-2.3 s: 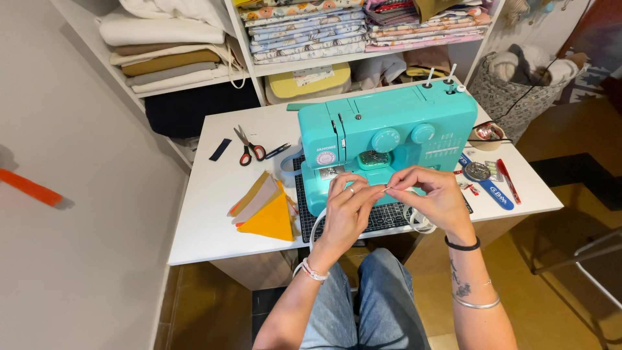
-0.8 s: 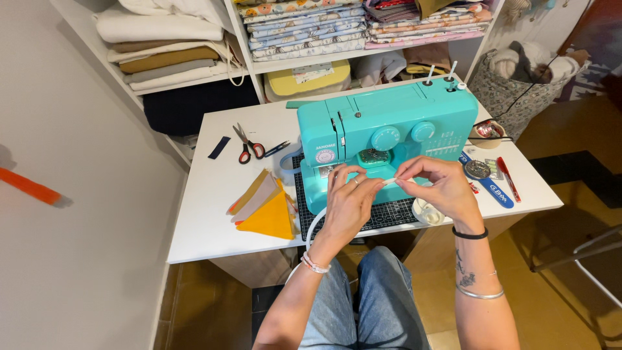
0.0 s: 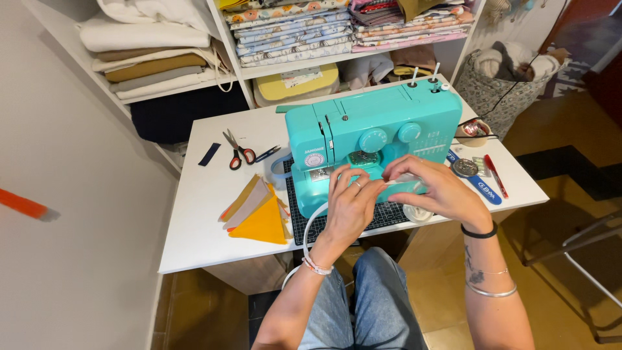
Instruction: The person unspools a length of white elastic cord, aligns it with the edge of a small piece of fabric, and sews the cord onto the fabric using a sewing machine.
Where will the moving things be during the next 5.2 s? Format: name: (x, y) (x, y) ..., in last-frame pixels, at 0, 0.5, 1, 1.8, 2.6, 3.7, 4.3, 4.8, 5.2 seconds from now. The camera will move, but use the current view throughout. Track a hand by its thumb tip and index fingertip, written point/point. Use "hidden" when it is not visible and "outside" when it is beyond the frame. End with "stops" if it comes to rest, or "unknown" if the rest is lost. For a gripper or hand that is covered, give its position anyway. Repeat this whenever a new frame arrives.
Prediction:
white elastic cord: (390, 182) (388, 186) (384, 187) (387, 185) (310, 184) (318, 192) (323, 199) (308, 199) (291, 184)
left hand: (384, 185)/(383, 185) (381, 189)/(384, 188) (376, 188)/(378, 190) (367, 193)/(371, 200) (241, 182)/(244, 195) (316, 198)/(311, 209) (279, 199)/(273, 210) (234, 196)/(238, 196) (189, 190)/(192, 191)
right hand: (390, 198)/(392, 181) (392, 192)/(397, 190) (389, 191)/(397, 190) (406, 185)/(412, 182) (376, 191)/(367, 190) (320, 205)/(314, 200) (372, 195)/(370, 199) (386, 205)/(389, 217) (389, 177)/(386, 187)

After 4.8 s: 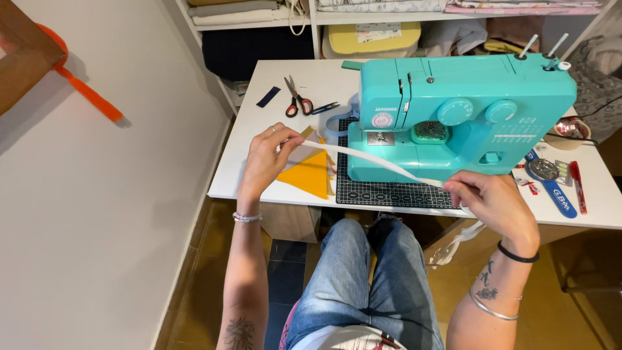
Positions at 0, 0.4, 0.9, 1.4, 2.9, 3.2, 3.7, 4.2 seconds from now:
white elastic cord: (369, 158) (356, 139) (351, 137) (372, 150) (374, 159) (370, 158) (365, 157) (354, 139)
left hand: (298, 138)/(301, 140) (255, 124)/(257, 125) (308, 104)/(310, 100) (365, 139)/(364, 143) (370, 152)/(370, 153) (366, 154)/(366, 153) (364, 160)/(365, 153) (317, 166)/(310, 155)
right hand: (450, 184)/(448, 196) (464, 155)/(456, 164) (397, 148)/(391, 148) (387, 159)/(383, 158) (376, 168)/(372, 160) (375, 166)/(369, 157) (369, 162)/(365, 158) (372, 155)/(367, 152)

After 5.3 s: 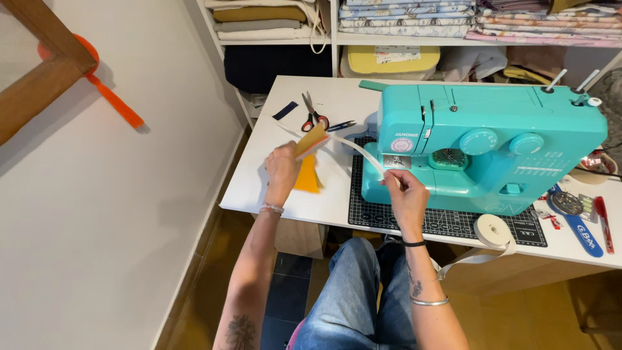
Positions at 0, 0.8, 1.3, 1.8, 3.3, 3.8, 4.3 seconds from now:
white elastic cord: (369, 158) (370, 161) (364, 159) (370, 162) (375, 164) (384, 163) (380, 161)
pale pinkish-grey fabric triangle: hidden (320, 176) (364, 205) (349, 187) (364, 206) (370, 205) (370, 208)
stack of yellow, orange and tan fabric triangles: (308, 157) (298, 177) stops
left hand: (299, 162)/(296, 153) (330, 194)/(331, 191) (371, 185)/(357, 191) (356, 172)/(350, 166) (367, 187)/(364, 181) (377, 190)/(372, 177) (363, 181)/(365, 178)

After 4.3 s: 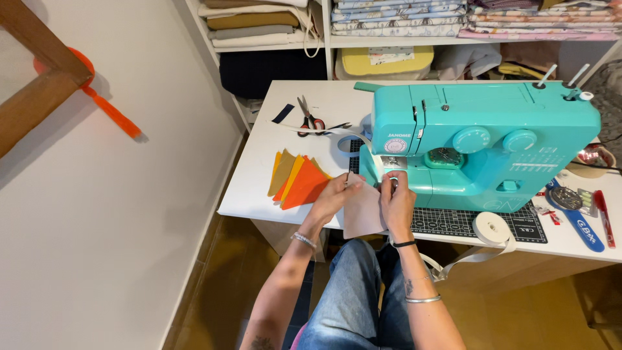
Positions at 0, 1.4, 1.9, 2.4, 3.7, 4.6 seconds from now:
white elastic cord: (377, 161) (375, 165) (379, 168) (348, 193) (346, 206) (366, 182)
pale pinkish-grey fabric triangle: (363, 209) (365, 211) (356, 199) (354, 194) (359, 209) (354, 198)
left hand: (361, 182)/(363, 179) (375, 190)/(370, 173) (351, 183)/(349, 181) (341, 174)/(351, 171) (377, 151)/(375, 137) (340, 183)/(336, 182)
right hand: (386, 178)/(388, 179) (385, 181)/(386, 179) (392, 182)/(393, 182) (358, 201)/(356, 199) (357, 208)/(357, 208) (380, 194)/(380, 198)

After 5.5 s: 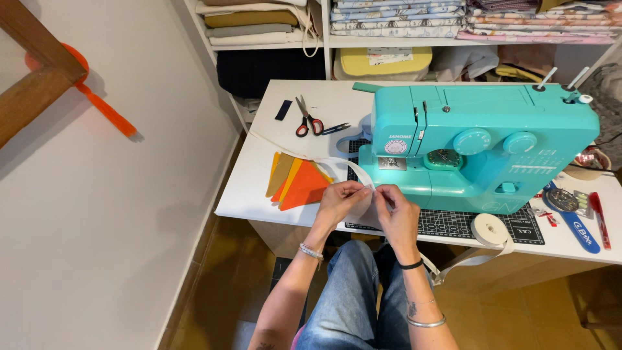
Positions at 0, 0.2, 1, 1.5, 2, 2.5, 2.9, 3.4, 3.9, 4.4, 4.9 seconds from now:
white elastic cord: (367, 182) (368, 180) (369, 180) (369, 180) (367, 178) (370, 178) (374, 177) (390, 175) (387, 175) (380, 174) (375, 172)
pale pinkish-grey fabric triangle: (363, 210) (364, 211) (367, 213) (367, 215) (365, 213) (367, 213) (369, 204) (383, 206) (380, 208) (373, 209) (368, 208)
left hand: (372, 191)/(368, 188) (374, 191)/(369, 188) (373, 194)/(371, 189) (373, 192)/(373, 187) (371, 186)/(369, 183) (371, 188)/(370, 186) (370, 179)/(369, 176) (391, 181)/(389, 179) (386, 183)/(386, 180) (385, 181)/(384, 183) (381, 174)/(382, 180)
right hand: (377, 194)/(376, 193) (379, 192)/(378, 192) (377, 185)/(373, 183) (375, 188)/(374, 184) (374, 186)/(373, 185) (382, 188)/(382, 184) (391, 186)/(387, 180) (397, 184)/(396, 176) (392, 182)/(399, 174) (388, 188)/(387, 182) (383, 189)/(377, 185)

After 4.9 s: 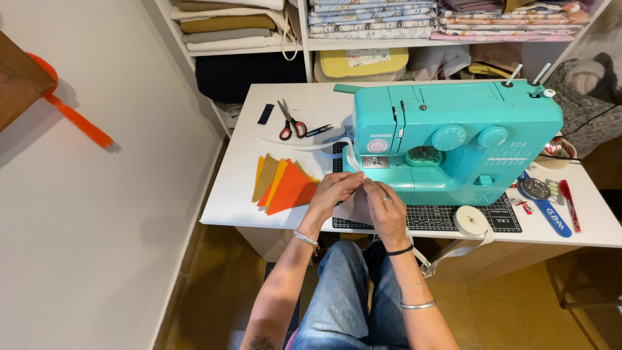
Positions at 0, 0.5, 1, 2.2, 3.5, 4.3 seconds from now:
white elastic cord: (360, 171) (363, 170) (363, 168) (375, 169) (378, 172) (379, 183)
pale pinkish-grey fabric triangle: (355, 206) (361, 202) (360, 202) (354, 192) (338, 191) (344, 189)
left hand: (365, 172)/(367, 178) (363, 174)/(364, 173) (363, 172)/(360, 173) (370, 154)/(363, 154) (369, 183)/(376, 173) (370, 184)/(374, 175)
right hand: (368, 187)/(362, 183) (367, 181)/(368, 178) (371, 178)/(370, 176) (380, 175)/(378, 169) (379, 177)/(379, 174) (405, 149)/(403, 155)

